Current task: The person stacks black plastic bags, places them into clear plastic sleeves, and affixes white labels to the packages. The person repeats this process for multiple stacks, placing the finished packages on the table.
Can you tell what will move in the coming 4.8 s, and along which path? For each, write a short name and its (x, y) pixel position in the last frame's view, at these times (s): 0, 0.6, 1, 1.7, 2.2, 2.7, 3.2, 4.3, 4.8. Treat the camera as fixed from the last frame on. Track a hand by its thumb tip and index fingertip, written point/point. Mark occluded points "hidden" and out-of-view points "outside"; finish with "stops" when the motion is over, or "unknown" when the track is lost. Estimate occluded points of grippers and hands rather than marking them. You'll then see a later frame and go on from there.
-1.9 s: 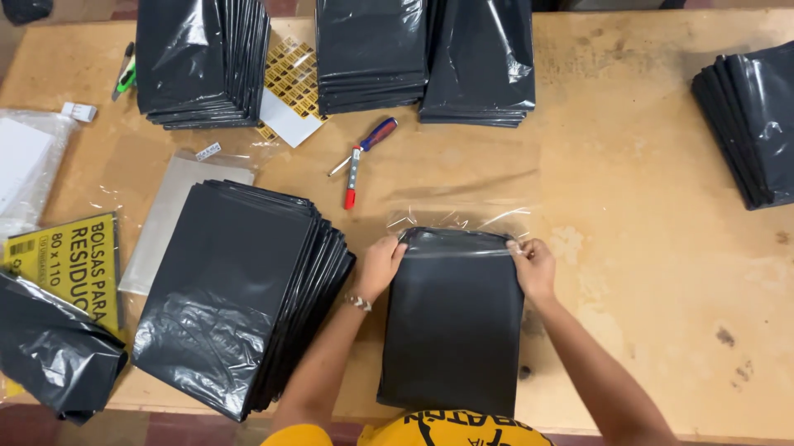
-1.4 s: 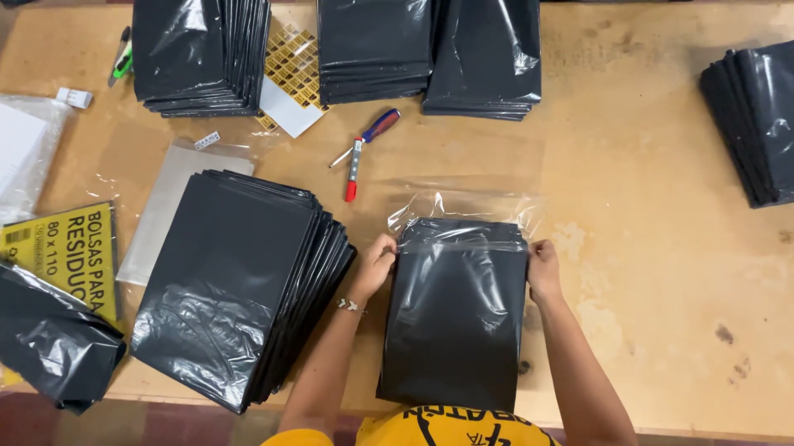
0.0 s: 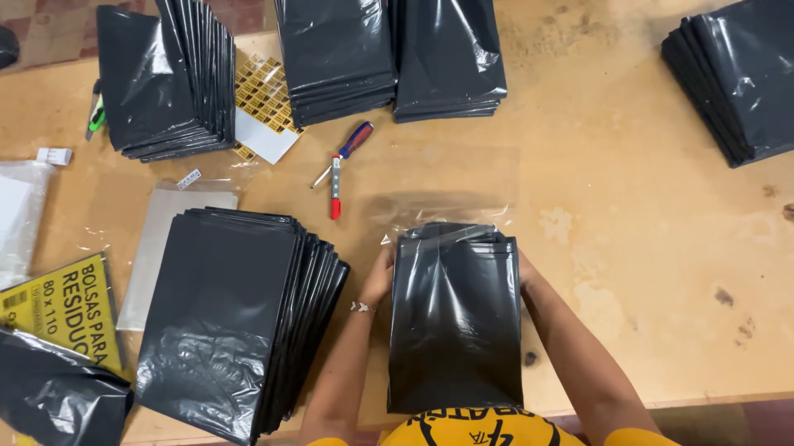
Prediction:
stack of black plastic bags: (455, 318) (454, 320) (455, 320) (452, 314) (451, 319) (447, 327) (495, 303) (470, 244) (470, 244)
clear plastic sleeve: (453, 227) (451, 239) (455, 238) (450, 241) (447, 280) (445, 317) (494, 297) (469, 242) (446, 304)
left hand: (403, 257)/(411, 251) (392, 262)/(396, 258) (403, 259)/(396, 251) (384, 263)/(382, 265) (386, 360)/(385, 338) (391, 424)/(388, 386) (375, 329)/(387, 294) (421, 335)/(417, 343) (385, 426)/(390, 420)
right hand: (491, 253)/(491, 246) (512, 253)/(515, 254) (505, 240)/(505, 242) (518, 263)/(522, 256) (521, 340)/(521, 329) (525, 389)/(524, 380) (604, 269)/(602, 278) (563, 309)/(572, 307) unknown

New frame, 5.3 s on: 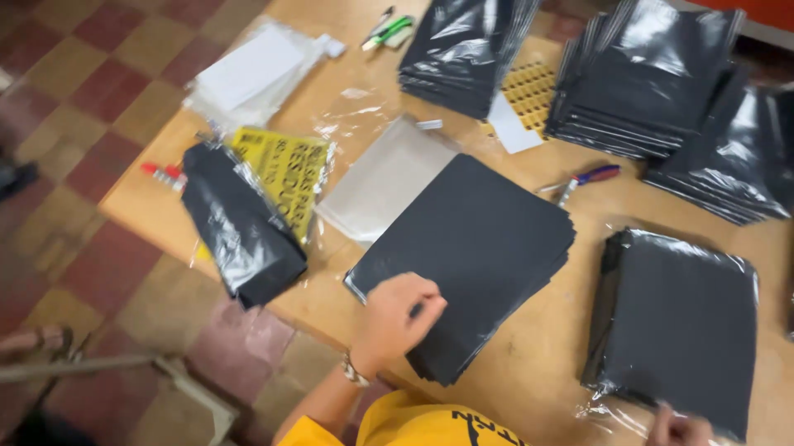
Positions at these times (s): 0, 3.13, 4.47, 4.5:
clear plastic sleeve: (672, 341) (574, 266) (710, 345) (713, 342)
left hand: (437, 297)/(433, 299) (390, 244)/(411, 223) outside outside
right hand: (655, 394)/(658, 409) (430, 331)/(431, 332) outside outside

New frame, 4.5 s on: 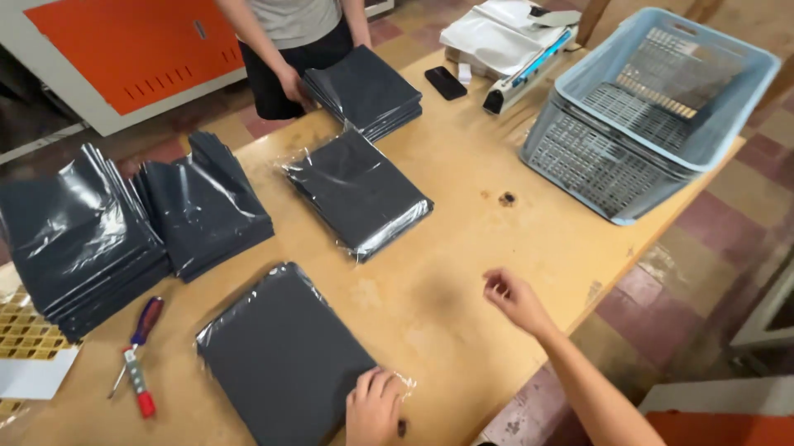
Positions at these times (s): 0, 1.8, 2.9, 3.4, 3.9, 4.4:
stack of black plastic bags: (288, 359) outside stops
clear plastic sleeve: (294, 364) (222, 444) stops
bundle of white labels: (464, 73) (491, 57) (558, 156) (558, 158) (550, 168) (555, 161)
left hand: (402, 397)/(401, 385) (440, 284)/(436, 290) (508, 211)/(506, 209) (511, 215)/(506, 212) (502, 217)/(499, 217) (504, 216)/(501, 216)
right hand: (486, 293)/(484, 282) (476, 122)/(477, 122) (509, 223)/(518, 198) (509, 223)/(515, 205) (508, 224)/(516, 209) (518, 217)/(521, 210)

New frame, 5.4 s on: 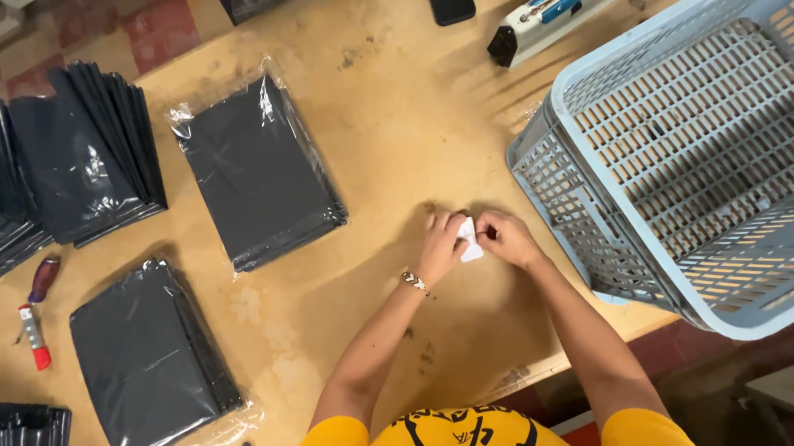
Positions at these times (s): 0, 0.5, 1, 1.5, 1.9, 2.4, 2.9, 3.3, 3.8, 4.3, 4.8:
bundle of white labels: (469, 239) (467, 236) (468, 238) (469, 230) (472, 237) (471, 246) (464, 246) (458, 256) (460, 252) (455, 250) (454, 257)
left hand: (468, 243)/(464, 218) (465, 242)/(453, 216) (469, 253)/(469, 228) (462, 240)/(462, 225) (469, 257)/(473, 217) (471, 258)/(467, 234) (472, 262)/(458, 237) (448, 245)/(451, 250) (442, 255)/(440, 255) (439, 264)/(431, 265) (444, 254)/(441, 251)
right hand: (476, 237)/(479, 229) (476, 247)/(482, 235) (478, 246)/(478, 243) (469, 243)/(477, 243) (472, 243)/(480, 240) (475, 243)/(479, 241) (471, 244)/(477, 238) (462, 247)/(466, 236) (464, 244)/(467, 235) (462, 242)/(464, 232) (457, 249)/(461, 238)

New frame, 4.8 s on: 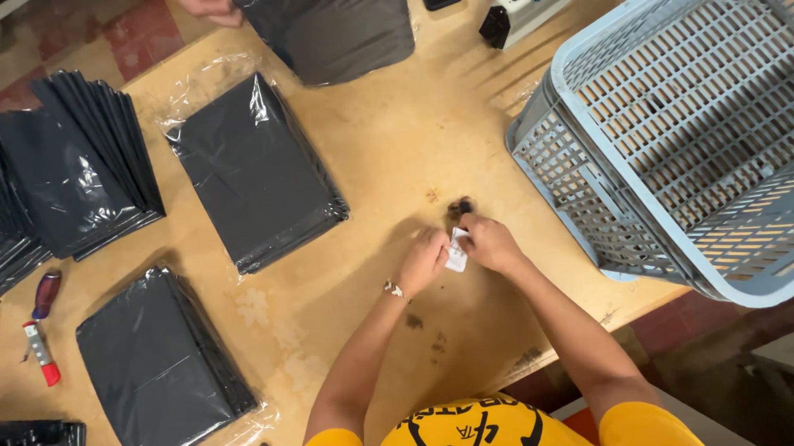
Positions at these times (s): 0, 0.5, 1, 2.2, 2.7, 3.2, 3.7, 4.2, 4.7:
bundle of white labels: (458, 249) (455, 254) (458, 250) (468, 239) (434, 267) (424, 278) (417, 282) (413, 269) (411, 293)
small stack of white labels: hidden hidden hidden hidden hidden hidden hidden (447, 279) (467, 286)
left hand: (447, 247)/(445, 244) (446, 253)/(448, 252) (443, 250)/(444, 250) (428, 267)/(430, 264) (434, 285)/(416, 256) (423, 288)/(412, 266) (410, 275)/(408, 275) (402, 266)/(400, 269) (402, 285)/(398, 282)
right hand: (460, 241)/(463, 230) (458, 245)/(460, 234) (461, 243)/(461, 233) (473, 237)/(487, 238) (447, 271)/(458, 269) (436, 280)/(446, 278) (421, 298)/(431, 299) (449, 285)/(458, 288) (443, 295)/(449, 259)

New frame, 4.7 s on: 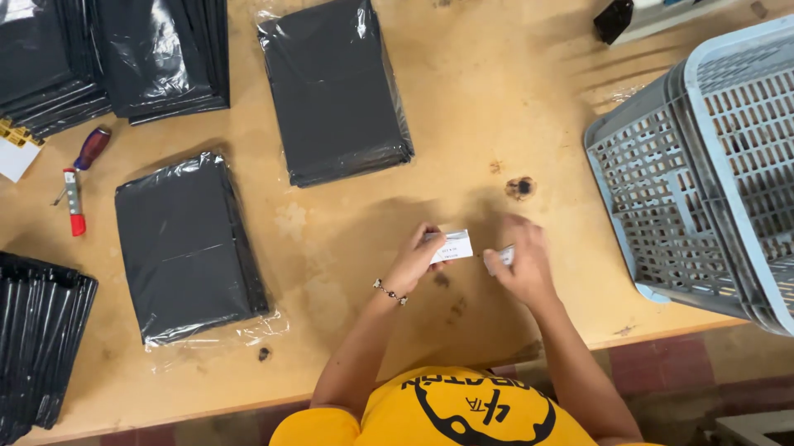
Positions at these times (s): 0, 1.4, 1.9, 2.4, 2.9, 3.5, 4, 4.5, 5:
bundle of white labels: (452, 247) (355, 279) (341, 301) (359, 319) (393, 279) (540, 94) (573, 82) hidden hidden
left hand: (446, 236)/(441, 233) (311, 385)/(320, 383) (344, 312)/(335, 267) (358, 310)/(362, 295) (394, 277)/(396, 267) (416, 251)/(414, 241) (365, 314)/(366, 312) (330, 333)/(332, 330) (201, 366)/(198, 363)
right hand: (486, 255)/(502, 224) (353, 285)/(364, 262) (340, 317)/(334, 298) (356, 333)/(352, 300) (379, 305)/(395, 264) (531, 114)/(554, 92) (575, 96)/(590, 76) (516, 256)/(537, 246) (545, 235)/(563, 238)

